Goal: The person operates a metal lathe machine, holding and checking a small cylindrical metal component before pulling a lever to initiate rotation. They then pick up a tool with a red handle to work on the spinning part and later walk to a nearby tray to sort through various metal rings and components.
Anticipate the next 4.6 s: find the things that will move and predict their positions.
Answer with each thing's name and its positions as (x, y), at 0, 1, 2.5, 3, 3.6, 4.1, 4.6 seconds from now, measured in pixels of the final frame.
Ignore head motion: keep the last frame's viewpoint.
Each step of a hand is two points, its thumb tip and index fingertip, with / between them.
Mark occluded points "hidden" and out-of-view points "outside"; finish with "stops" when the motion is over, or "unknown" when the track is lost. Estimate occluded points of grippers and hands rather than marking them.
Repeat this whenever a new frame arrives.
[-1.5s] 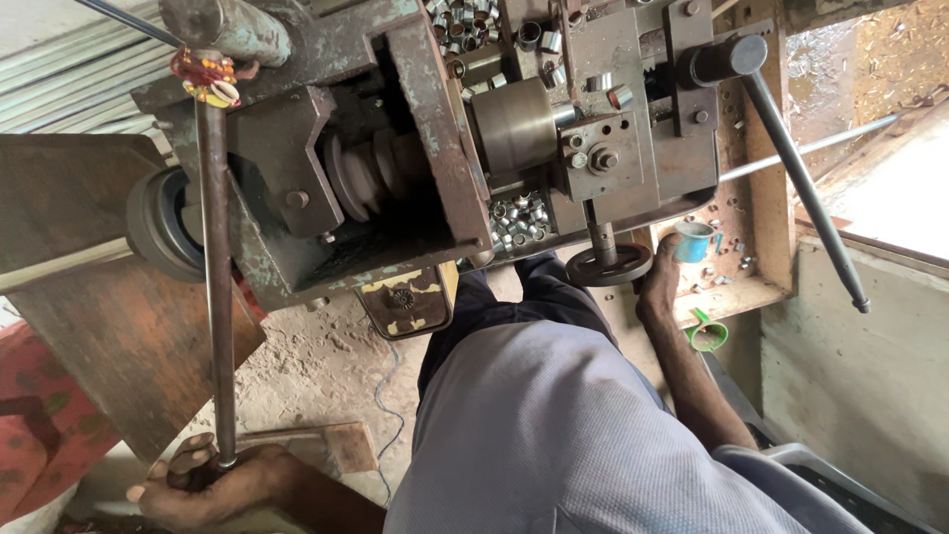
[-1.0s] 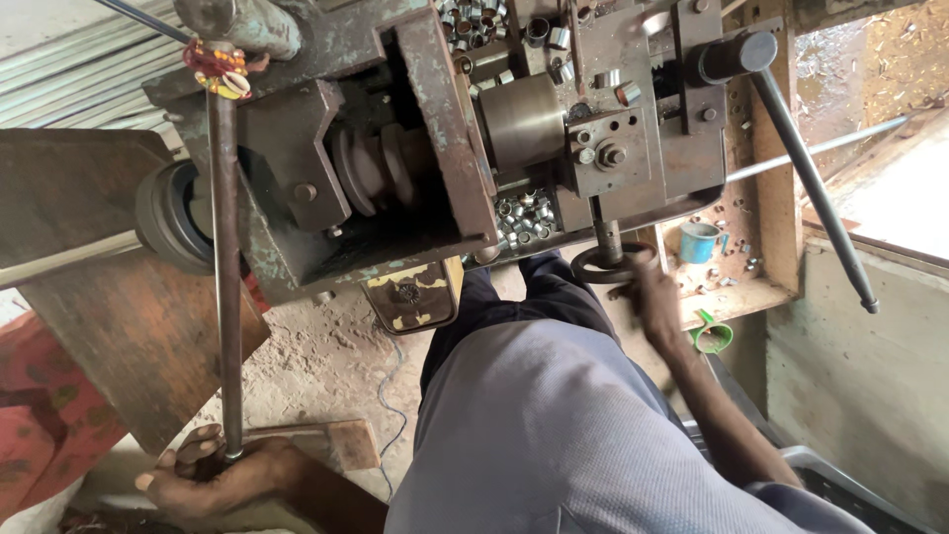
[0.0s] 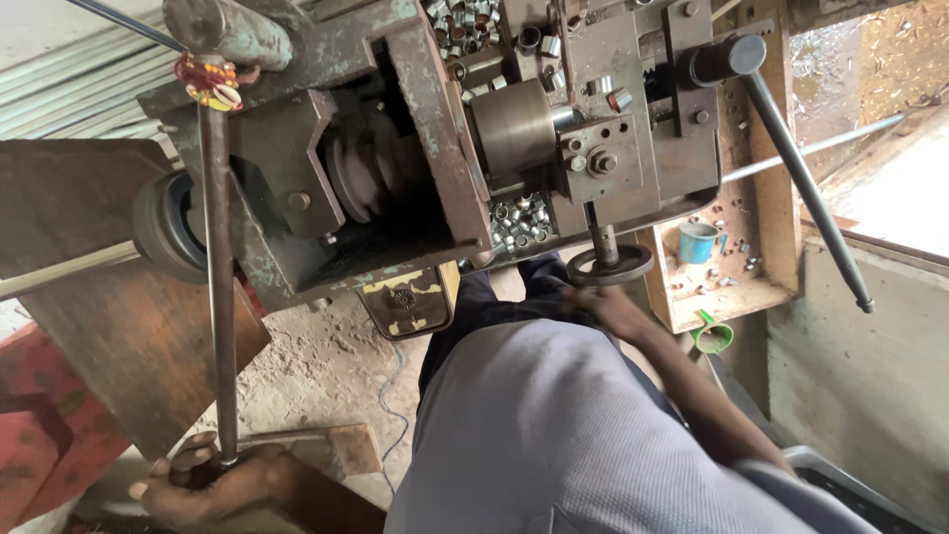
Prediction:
left hand: (132, 495)/(167, 458) (138, 504)/(176, 460) (131, 493)/(173, 461) (158, 484)/(149, 475) (129, 496)/(184, 471) (140, 493)/(181, 455) (140, 493)/(185, 461)
right hand: (589, 291)/(585, 293) (676, 240)/(635, 254) (581, 288)/(573, 277) (615, 282)/(602, 298) (674, 242)/(628, 259) (605, 274)/(598, 280) (584, 296)/(586, 310)

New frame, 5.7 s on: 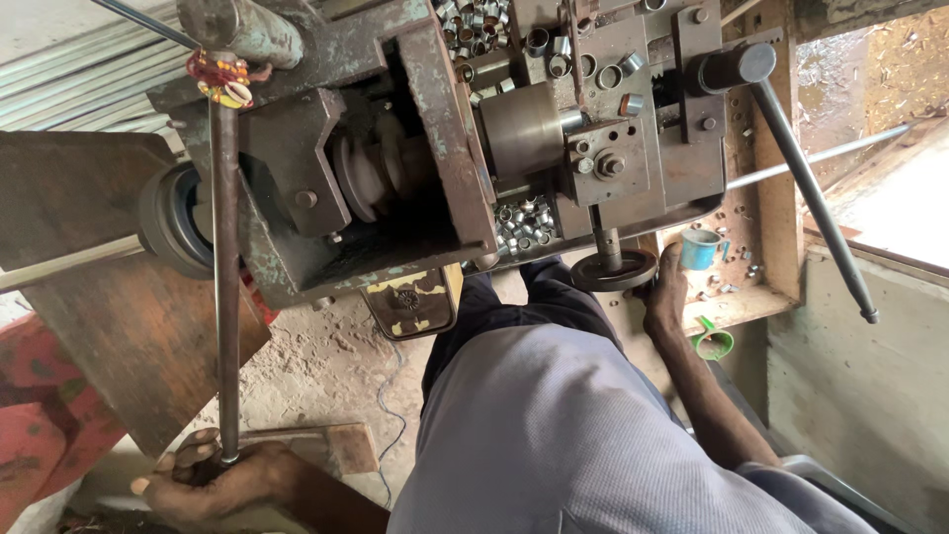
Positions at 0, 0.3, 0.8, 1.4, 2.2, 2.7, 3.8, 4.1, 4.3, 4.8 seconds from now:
left hand: (136, 491)/(176, 453) (133, 489)/(177, 452) (147, 491)/(174, 455) (164, 476)/(176, 462) (133, 493)/(182, 462) (136, 501)/(180, 461) (145, 487)/(184, 456) (145, 487)/(187, 458) (135, 486)/(176, 455) (133, 488)/(181, 460)
right hand: (679, 247)/(636, 260) (679, 243)/(632, 255) (653, 253)/(619, 278) (576, 287)/(581, 289) (590, 291)/(590, 303) (676, 242)/(630, 256) (589, 298)/(595, 306) (599, 269)/(592, 269) (586, 292)/(588, 294) (639, 261)/(618, 281)

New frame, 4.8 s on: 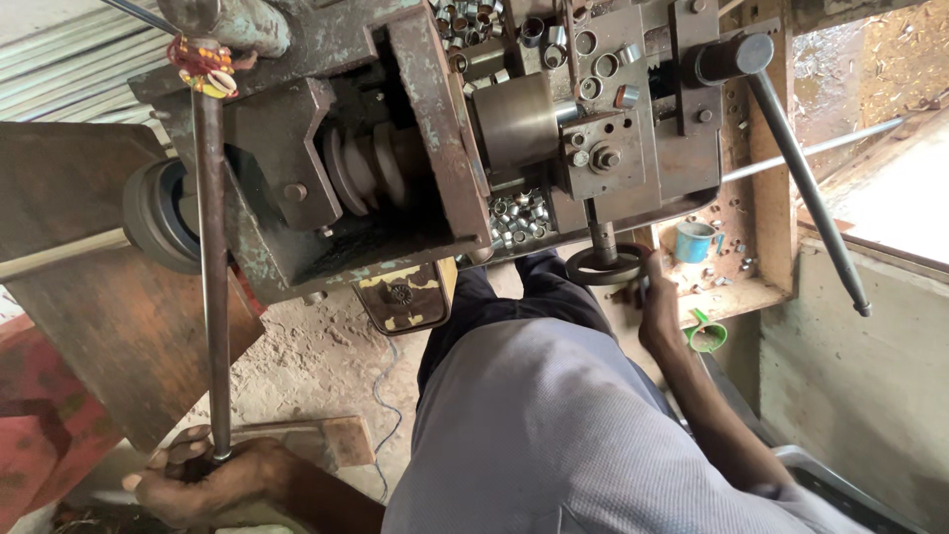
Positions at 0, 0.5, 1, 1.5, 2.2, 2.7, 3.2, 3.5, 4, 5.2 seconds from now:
left hand: (125, 486)/(175, 458) (123, 487)/(169, 460) (120, 482)/(172, 458) (155, 480)/(172, 468) (124, 495)/(174, 459) (141, 489)/(165, 461) (126, 494)/(171, 457) (131, 492)/(174, 455) (148, 475)/(162, 471) (144, 493)/(166, 456)
right hand: (638, 258)/(616, 279) (673, 236)/(630, 250) (582, 275)/(581, 285) (578, 285)/(569, 280) (591, 280)/(586, 270) (678, 241)/(632, 255) (666, 232)/(617, 248) (603, 269)/(584, 289) (577, 295)/(570, 286) (677, 241)/(630, 252)

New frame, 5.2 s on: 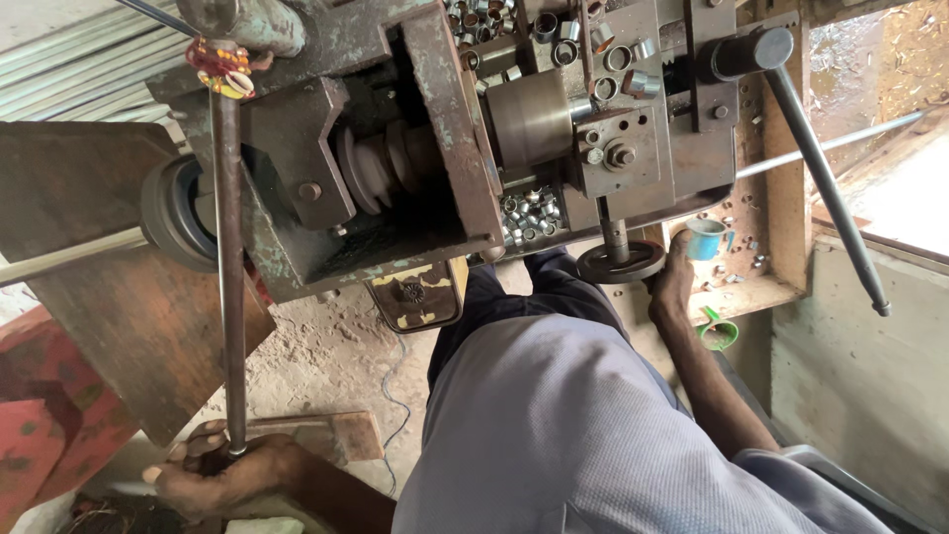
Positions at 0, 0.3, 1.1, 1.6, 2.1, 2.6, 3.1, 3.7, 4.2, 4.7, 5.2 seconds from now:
left hand: (167, 481)/(187, 445) (188, 469)/(179, 458) (186, 454)/(169, 460) (157, 483)/(201, 443) (155, 478)/(198, 445) (161, 483)/(198, 450) (163, 481)/(203, 444) (155, 476)/(205, 455) (160, 473)/(203, 448) (159, 483)/(201, 452) (178, 485)/(194, 445)
right hand: (690, 235)/(642, 246) (691, 231)/(639, 246) (629, 283)/(618, 290) (594, 280)/(596, 279) (624, 271)/(615, 290) (693, 231)/(642, 246) (683, 238)/(636, 256) (604, 298)/(595, 302) (600, 285)/(594, 291) (649, 262)/(628, 282) (691, 230)/(640, 243)

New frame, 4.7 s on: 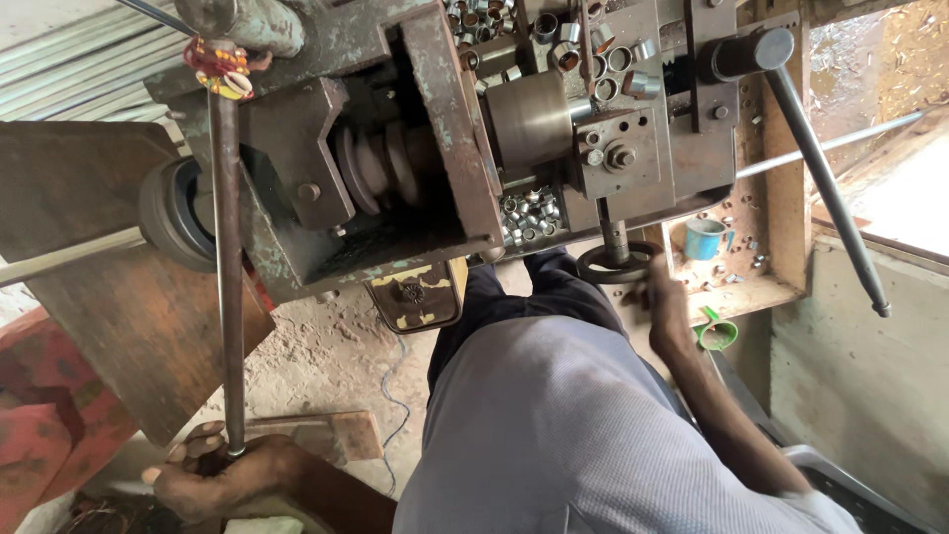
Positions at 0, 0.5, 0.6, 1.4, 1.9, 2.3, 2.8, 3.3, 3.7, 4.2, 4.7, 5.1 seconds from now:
left hand: (151, 482)/(195, 451) (171, 485)/(187, 444) (158, 486)/(196, 444) (190, 460)/(155, 453) (151, 471)/(193, 447) (148, 477)/(193, 443) (158, 477)/(196, 442) (151, 481)/(193, 446) (149, 473)/(191, 443) (196, 477)/(201, 457) (144, 481)/(185, 450) (192, 460)/(166, 464)
right hand: (647, 263)/(626, 283) (689, 231)/(638, 244) (688, 230)/(637, 244) (628, 284)/(619, 290) (581, 280)/(584, 273) (597, 280)/(602, 281) (688, 237)/(643, 246) (683, 233)/(632, 245) (598, 261)/(595, 257) (616, 271)/(608, 256) (620, 267)/(613, 263) (678, 242)/(638, 250)

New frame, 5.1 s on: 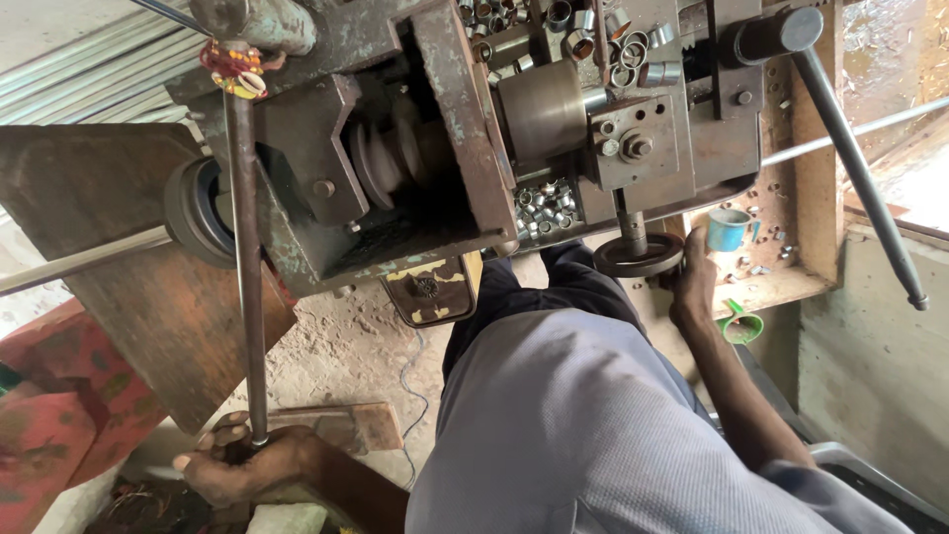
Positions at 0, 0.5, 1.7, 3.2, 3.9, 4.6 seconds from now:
left hand: (219, 447)/(195, 451) (183, 468)/(218, 434) (233, 433)/(206, 447) (203, 456)/(208, 432) (229, 444)/(200, 450) (182, 463)/(219, 431)
right hand: (702, 233)/(659, 242) (703, 224)/(654, 240) (629, 259)/(616, 254) (711, 222)/(655, 237) (660, 270)/(649, 264) (637, 280)/(627, 286)

